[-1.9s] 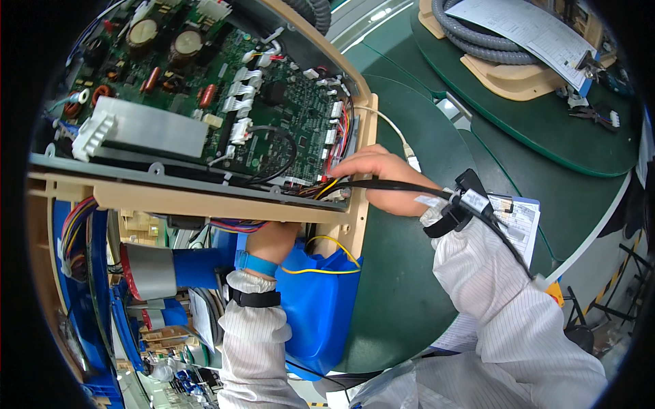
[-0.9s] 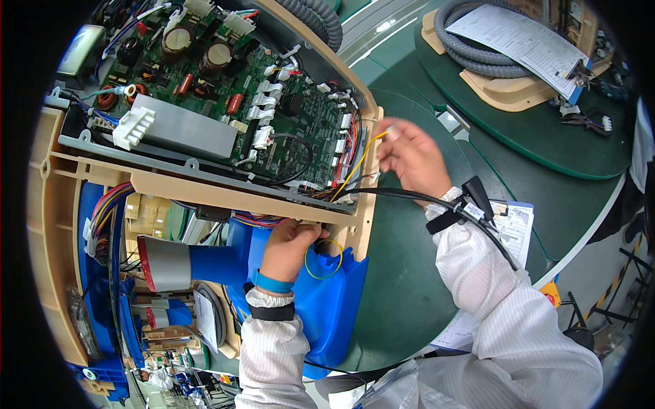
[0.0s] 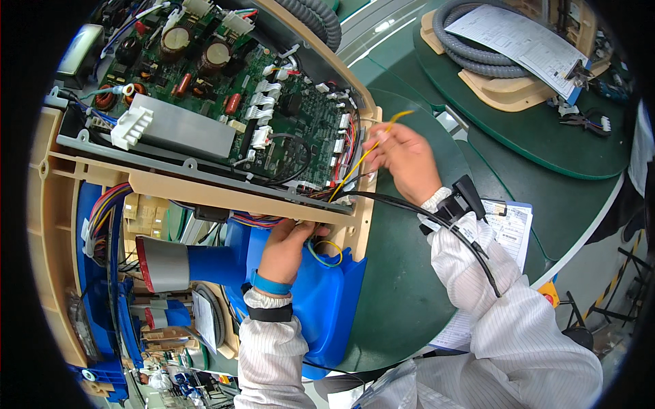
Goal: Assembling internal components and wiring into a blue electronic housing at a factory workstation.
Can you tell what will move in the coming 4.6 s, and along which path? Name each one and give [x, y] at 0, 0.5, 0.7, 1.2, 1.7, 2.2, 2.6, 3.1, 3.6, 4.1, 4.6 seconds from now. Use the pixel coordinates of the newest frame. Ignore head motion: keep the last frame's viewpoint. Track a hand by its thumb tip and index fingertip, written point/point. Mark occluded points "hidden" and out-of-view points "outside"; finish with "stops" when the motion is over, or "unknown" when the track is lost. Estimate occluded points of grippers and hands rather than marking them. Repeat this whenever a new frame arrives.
yellow-green ground wire: [363, 156] [356, 168] [377, 140] [378, 125] [395, 136] [407, 129] [438, 120] [471, 162] [445, 124] [475, 166] [396, 143]
left hand: [312, 220]/[318, 214] [323, 249]/[304, 214] [324, 238]/[303, 210] [319, 234]/[304, 212] [307, 227]/[307, 216] [315, 228]/[311, 216] [316, 232]/[314, 224] [326, 222]/[322, 218] [321, 216]/[318, 218] [323, 210]/[323, 203] [328, 206]/[328, 196]
right hand: [381, 134]/[369, 133] [366, 146]/[355, 150] [377, 137]/[364, 139] [373, 159]/[358, 150] [369, 183]/[347, 173] [370, 165]/[358, 158] [411, 125]/[407, 107] [369, 179]/[360, 176] [393, 171]/[378, 170] [395, 189]/[381, 172] [455, 207]/[450, 193]

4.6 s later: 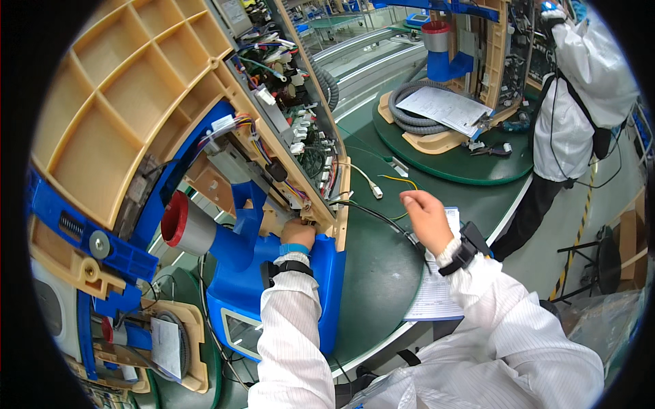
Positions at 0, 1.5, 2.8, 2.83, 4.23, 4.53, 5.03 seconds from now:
blue housing with display screen: [268, 291] [268, 291] [291, 296] [292, 295] [288, 284] [296, 276] [307, 268]
left hand: [308, 228]/[306, 223] [263, 289]/[260, 278] [255, 299]/[251, 293] [255, 299]/[253, 295] [253, 284]/[252, 295] [295, 282]/[292, 288] [320, 281]/[309, 284]
right hand: [407, 198]/[402, 195] [402, 227]/[400, 210] [323, 229]/[337, 203] [324, 229]/[337, 203] [320, 218]/[331, 193] [315, 218]/[330, 193] [311, 218]/[322, 213]

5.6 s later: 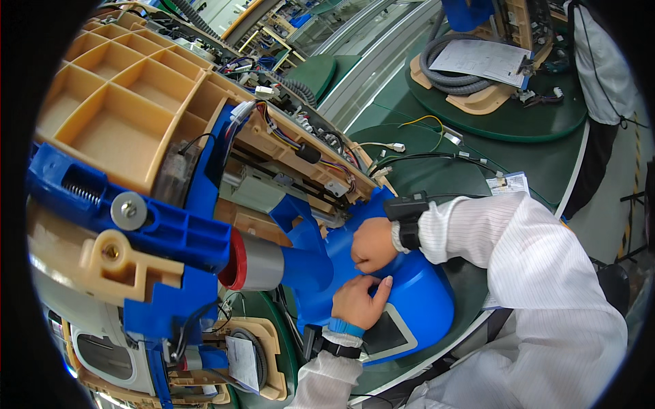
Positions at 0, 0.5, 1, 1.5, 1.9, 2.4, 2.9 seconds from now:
blue housing with display screen: [379, 278] [354, 278] [359, 285] [357, 288] [363, 288] [361, 283] [368, 289]
left hand: [388, 281]/[378, 284] [385, 270]/[382, 277] [295, 274]/[279, 266] [306, 288]/[290, 276] [318, 302]/[320, 296] [323, 322]/[319, 317] [317, 323]/[317, 313]
right hand: [362, 265]/[371, 257] [419, 273]/[413, 265] [423, 263]/[418, 258] [423, 264]/[418, 259] [424, 267]/[419, 263] [430, 249]/[434, 225] [453, 259]/[458, 229]

